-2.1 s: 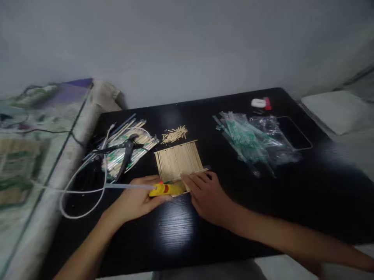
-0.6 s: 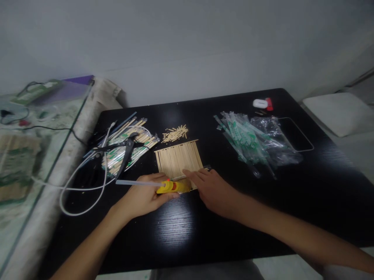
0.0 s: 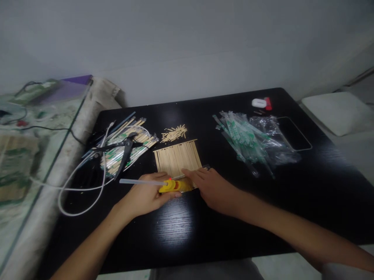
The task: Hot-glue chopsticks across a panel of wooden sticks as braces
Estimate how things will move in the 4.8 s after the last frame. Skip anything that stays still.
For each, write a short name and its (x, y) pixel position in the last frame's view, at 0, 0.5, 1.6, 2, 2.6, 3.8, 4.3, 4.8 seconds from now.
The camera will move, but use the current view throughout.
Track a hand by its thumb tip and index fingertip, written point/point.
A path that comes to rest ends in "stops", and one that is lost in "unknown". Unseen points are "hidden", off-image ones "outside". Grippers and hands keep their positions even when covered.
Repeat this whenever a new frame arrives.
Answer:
yellow hot glue gun: (175, 185) (177, 184) (180, 183) (182, 183) (185, 182) (187, 182) stops
left hand: (179, 192)/(169, 194) (180, 192)/(171, 192) (184, 191)/(174, 190) (186, 190)/(177, 188) (187, 190)/(182, 187) (189, 188)/(185, 186) (192, 188)/(188, 186) (192, 188)/(188, 185)

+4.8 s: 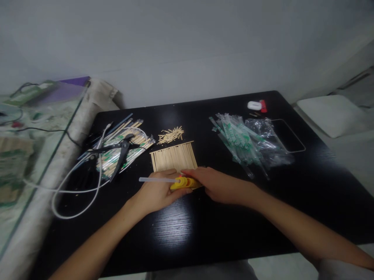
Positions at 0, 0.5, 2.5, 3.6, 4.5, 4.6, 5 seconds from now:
yellow hot glue gun: (185, 183) (185, 183) hidden (134, 200) (142, 197) stops
right hand: (205, 185)/(182, 172) (205, 185)/(181, 172) (191, 190)/(181, 177) stops

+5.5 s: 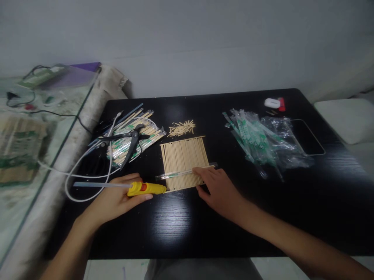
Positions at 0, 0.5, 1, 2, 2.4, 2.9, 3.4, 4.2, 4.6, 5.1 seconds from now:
yellow hot glue gun: (145, 188) (142, 191) (143, 190) (158, 185) (164, 183) (169, 181) (179, 178) (185, 177) (184, 177) (189, 176)
left hand: (149, 194)/(139, 198) (147, 198)/(141, 198) (147, 196)/(139, 200) (162, 191)/(152, 193) (168, 190)/(158, 192) (174, 188)/(165, 190) (183, 186)/(175, 186) (189, 184)/(179, 184) (189, 184)/(177, 183) (193, 184)/(182, 182)
right hand: (201, 184)/(191, 173) (201, 184)/(191, 173) (201, 184)/(191, 173) (201, 184)/(190, 171) (204, 185)/(190, 171) (209, 187)/(191, 170) (212, 186)/(192, 169) (213, 186)/(192, 169) (213, 186)/(193, 168) (220, 185)/(195, 167)

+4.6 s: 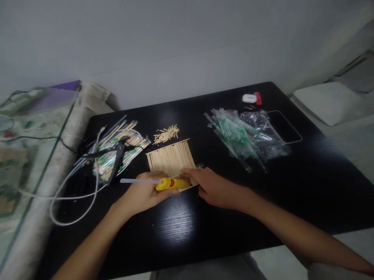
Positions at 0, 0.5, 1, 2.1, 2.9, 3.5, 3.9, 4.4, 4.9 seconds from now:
yellow hot glue gun: (172, 184) (176, 181) (180, 180) (180, 180) (174, 182) (132, 193) (119, 170) (125, 155) (124, 152)
left hand: (177, 190)/(165, 191) (180, 189)/(170, 189) (184, 187)/(175, 187) (184, 187)/(176, 188) (178, 190)/(170, 192) (137, 197)/(137, 189) (117, 180)/(119, 167) (118, 166)/(120, 153) (122, 162)/(118, 151)

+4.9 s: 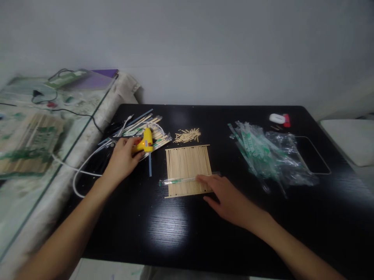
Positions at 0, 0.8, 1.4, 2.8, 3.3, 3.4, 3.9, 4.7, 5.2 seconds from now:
yellow hot glue gun: (146, 142) (151, 149) stops
left hand: (142, 151)/(141, 140) (165, 187)/(171, 178) (165, 185)/(172, 178) (165, 186)/(172, 184) (165, 186)/(171, 184) (165, 186)/(171, 185) (166, 186)/(171, 184) (166, 186)/(170, 185) (167, 192)/(172, 185)

